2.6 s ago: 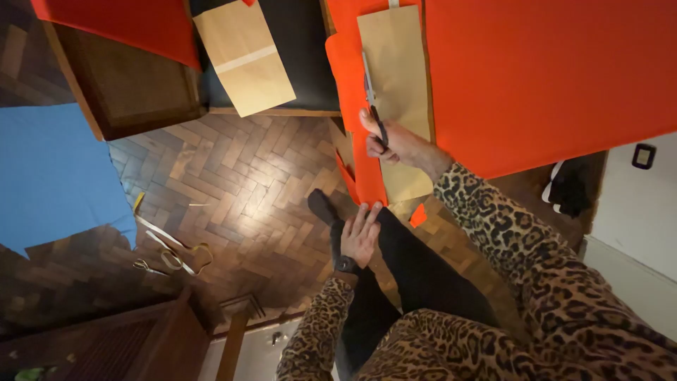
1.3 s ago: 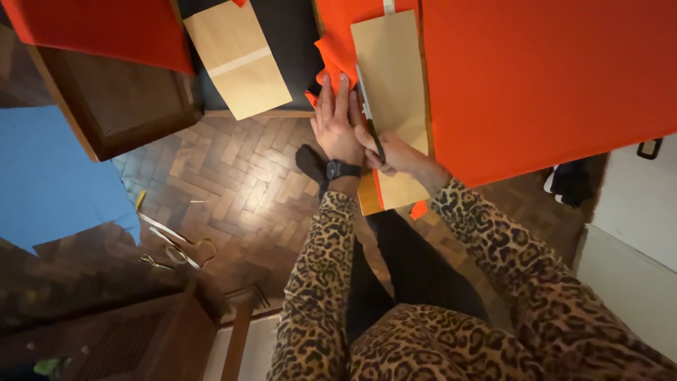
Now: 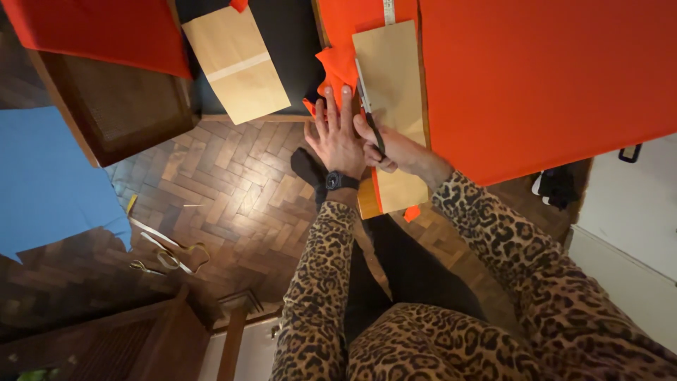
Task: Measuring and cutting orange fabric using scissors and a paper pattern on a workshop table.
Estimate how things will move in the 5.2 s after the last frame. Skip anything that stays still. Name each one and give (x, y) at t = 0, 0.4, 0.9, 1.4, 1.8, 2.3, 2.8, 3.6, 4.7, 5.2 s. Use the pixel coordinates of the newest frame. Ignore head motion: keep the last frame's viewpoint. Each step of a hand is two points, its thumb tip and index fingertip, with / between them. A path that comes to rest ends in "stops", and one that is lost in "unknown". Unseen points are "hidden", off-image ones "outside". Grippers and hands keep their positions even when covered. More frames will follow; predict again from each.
black-handled scissors: (369, 114) (366, 103) (364, 100) (365, 107) (368, 113) (364, 106) (361, 94) (359, 85) (359, 72) (361, 84)
left hand: (357, 123)/(345, 88) (367, 130)/(345, 90) (364, 131)/(344, 90) (369, 138)/(343, 89) (363, 121)/(342, 87) (365, 131)/(341, 88) (367, 128)/(343, 89) (358, 125)/(342, 92) (378, 127)/(344, 90) (368, 125)/(344, 90)
right hand: (360, 118)/(382, 155) (359, 106)/(377, 147) (358, 101)/(376, 143) (354, 111)/(376, 147) (362, 118)/(383, 158) (359, 107)/(377, 148) (355, 98)/(373, 139) (354, 90)/(367, 133) (357, 78)/(367, 126) (356, 90)/(373, 132)

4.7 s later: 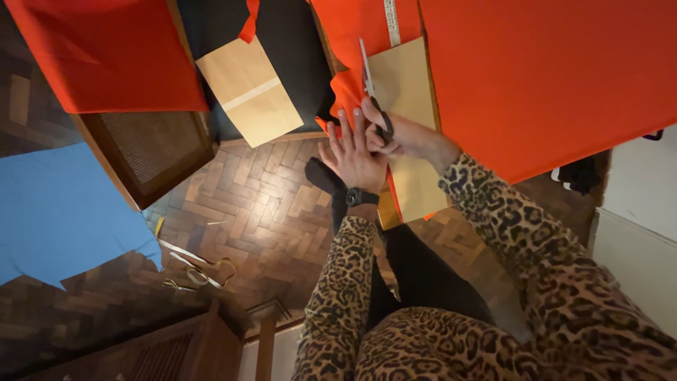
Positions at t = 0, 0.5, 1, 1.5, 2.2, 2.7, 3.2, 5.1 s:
black-handled scissors: (372, 95) (375, 105) (372, 92) (391, 131) (420, 139) (390, 125) (381, 117) (406, 195)
left hand: (393, 142)/(357, 110) (383, 141)/(358, 110) (394, 145)/(342, 117) (354, 117)/(319, 81) (345, 60)/(331, 65) (345, 61)/(332, 58) (371, 110)/(337, 86) unknown
right hand: (371, 102)/(384, 145) (371, 112)/(390, 149) (367, 98)/(384, 140) (393, 144)/(429, 171) (417, 168)/(423, 159) (391, 147)/(392, 159) (386, 128)/(384, 153) (411, 192)/(422, 161)

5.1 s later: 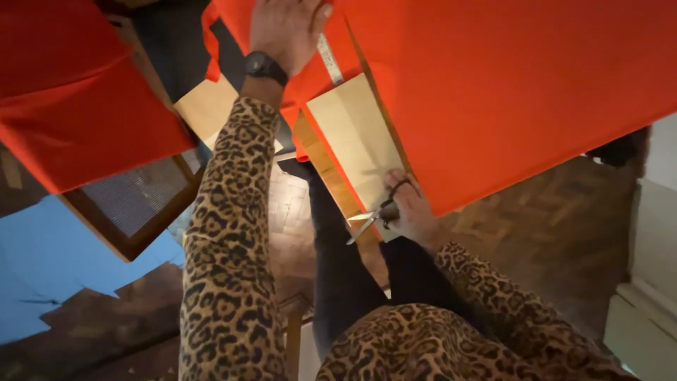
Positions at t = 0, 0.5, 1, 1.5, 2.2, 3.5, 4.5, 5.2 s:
black-handled scissors: (377, 215) (378, 211) (381, 214) (359, 159) (335, 140) (327, 128) (321, 115) (311, 101)
large orange fabric sheet: hidden hidden (491, 83) (491, 83) (488, 85) (483, 82) (481, 75) (473, 70)
right hand: (384, 208)/(388, 181) (387, 213)/(390, 185) (386, 212)/(394, 187) (359, 178)/(366, 185) (332, 156)/(347, 173) (320, 147)/(336, 159) (311, 135)/(328, 148) (302, 118)/(326, 137)

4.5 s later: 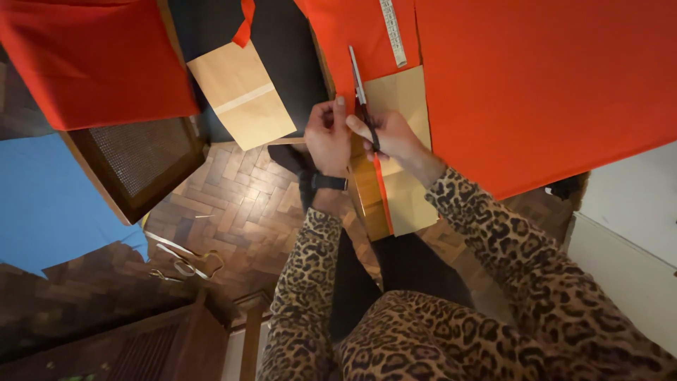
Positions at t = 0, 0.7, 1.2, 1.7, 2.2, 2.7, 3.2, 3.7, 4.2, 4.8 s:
black-handled scissors: (362, 102) (359, 84) (357, 74) (356, 67) (399, 108) (413, 102) (405, 114) (473, 88) (482, 8) outside
large orange fabric sheet: (524, 90) (525, 82) (527, 81) (525, 79) (525, 84) (528, 88) (527, 91) (546, 36) stops
left hand: (339, 99)/(339, 106) (339, 98)/(339, 106) (338, 100)/(338, 106) (337, 100)/(338, 107) (292, 33)/(293, 43) (340, 48)/(335, 31) (309, 17)/(303, 12) (417, 108)/(406, 62) (444, 109)/(413, 66) (439, 108)/(411, 68)
right hand: (351, 120)/(359, 136) (349, 99)/(364, 125) (346, 90)/(365, 120) (343, 83)/(362, 109) (390, 122)/(400, 148) (399, 125)/(408, 137) (392, 140)/(401, 140) (458, 118)/(465, 116) (500, 36)/(536, 22) (491, 11)/outside

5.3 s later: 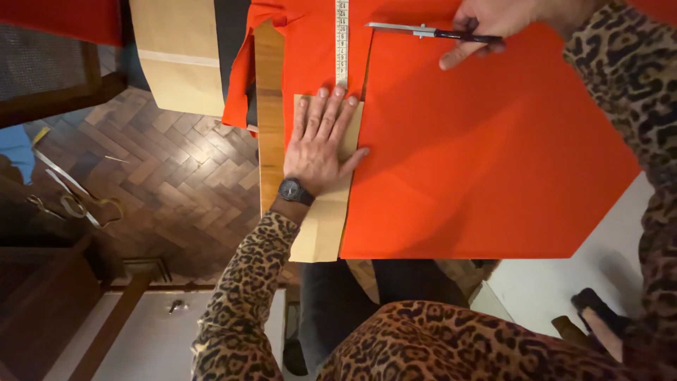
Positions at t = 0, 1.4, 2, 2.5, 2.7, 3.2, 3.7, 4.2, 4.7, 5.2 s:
black-handled scissors: (432, 33) (422, 32) (455, 89) (488, 102) (466, 71) (435, 22) (414, 22) (402, 22) (388, 18) (373, 17)
left hand: (367, 149)/(350, 95) (375, 163)/(357, 97) (360, 50)/(331, 44) outside outside (373, 113)/(364, 66) stops
right hand: (449, 66)/(478, 48) (435, 67)/(474, 54) (463, 127)/(493, 117) (485, 134)/(525, 121) (474, 107)/(514, 95) (444, 57)/(487, 45) (430, 62)/(469, 45) (420, 63)/(457, 47) (407, 57)/(445, 43) (395, 56)/(432, 42)

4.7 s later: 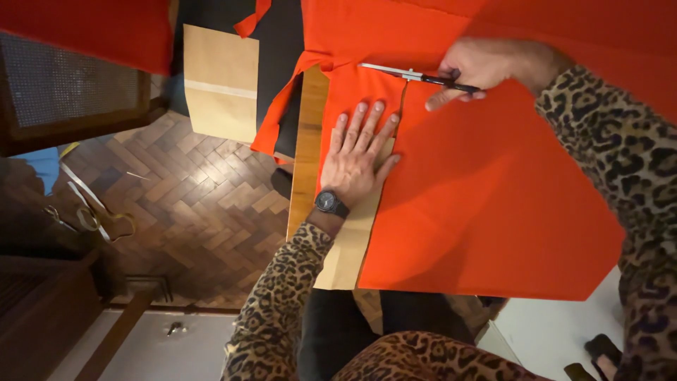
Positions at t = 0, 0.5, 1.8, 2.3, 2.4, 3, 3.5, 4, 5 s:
black-handled scissors: (418, 76) (407, 74) (380, 67) (370, 62) (368, 60) (477, 131) (513, 187) stops
long brown paper pattern: (357, 219) (357, 219) (357, 219) (357, 219) (357, 219) (345, 249) (349, 249) (335, 210) (478, 201)
rectangular orange fabric strip: hidden hidden hidden hidden hidden (348, 161) (348, 132) (345, 121) (328, 205)
left hand: (398, 156)/(393, 112) (398, 156)/(393, 113) (396, 157)/(390, 112) (397, 158)/(390, 113) (396, 157)/(390, 113) (384, 192)/(375, 150) (378, 209)/(356, 160) (270, 250)/(280, 251) (298, 288)/(295, 280)
right hand: (431, 108)/(465, 97) (420, 107)/(454, 96) (393, 98)/(425, 90) (380, 95)/(420, 81) (378, 95)/(416, 79) (471, 174)/(506, 159) (516, 209)/(534, 198) (325, 302)/(326, 268) (467, 257)/(459, 249)

